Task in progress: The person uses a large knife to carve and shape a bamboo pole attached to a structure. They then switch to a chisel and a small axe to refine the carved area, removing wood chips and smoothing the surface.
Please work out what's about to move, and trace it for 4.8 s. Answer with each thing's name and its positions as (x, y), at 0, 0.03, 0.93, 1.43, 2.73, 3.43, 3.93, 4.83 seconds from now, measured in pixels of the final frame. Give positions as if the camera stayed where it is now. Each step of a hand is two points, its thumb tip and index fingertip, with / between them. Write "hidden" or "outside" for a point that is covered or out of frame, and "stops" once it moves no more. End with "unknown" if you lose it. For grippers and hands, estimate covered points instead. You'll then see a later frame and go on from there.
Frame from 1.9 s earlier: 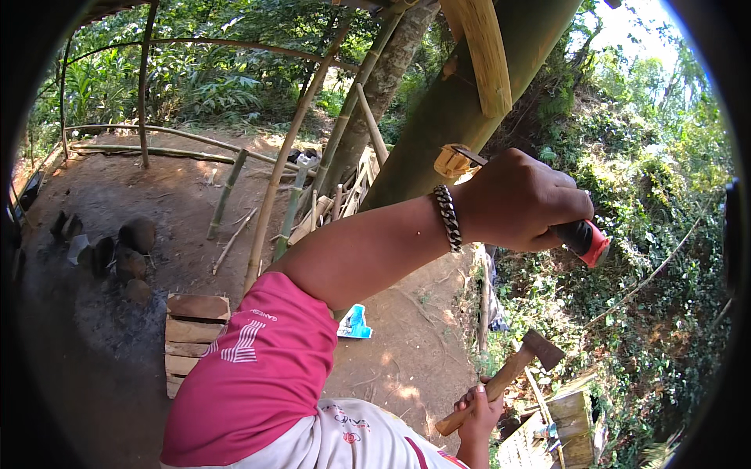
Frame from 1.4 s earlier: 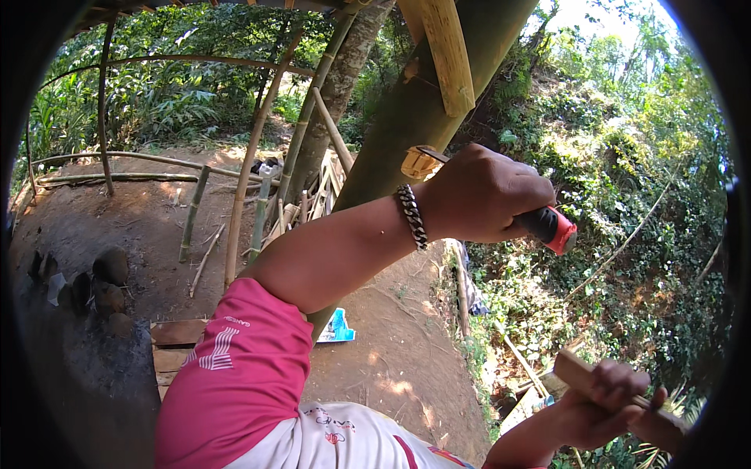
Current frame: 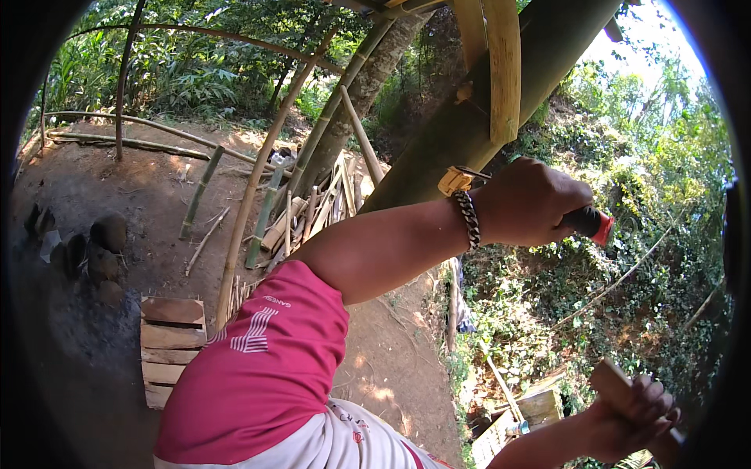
chisel with red and black handle: (552, 209) (549, 206) (558, 206) (545, 188) (544, 189) (544, 163) (486, 244) (479, 256)
small axe with wooden handle: (643, 416) (631, 386) hidden (606, 292) (618, 280) (536, 368) (429, 374) (385, 376)
left hand: (563, 226)/(574, 206) (564, 224)/(575, 205) (571, 221)/(582, 201) (560, 203)/(565, 185) (554, 198)/(556, 180) (568, 197)/(548, 185) (504, 264)/(501, 245) (484, 278)/(499, 270)

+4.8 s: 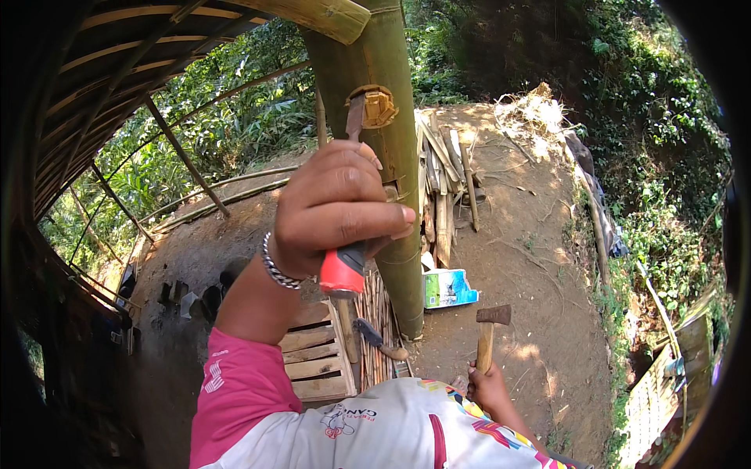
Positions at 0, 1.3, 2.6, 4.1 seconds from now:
chisel with red and black handle: (349, 205) (290, 148) (360, 279) (355, 241)
small axe with wooden handle: (485, 346) (484, 345) (463, 353) (538, 367)
left hand: (408, 227)/(408, 209) (359, 200)/(342, 145) (417, 326)/(390, 314) (407, 266)/(374, 260)
right hand: (469, 371)/(472, 367) (470, 368)/(473, 364) (451, 381)/(455, 377) (473, 365)/(489, 347)

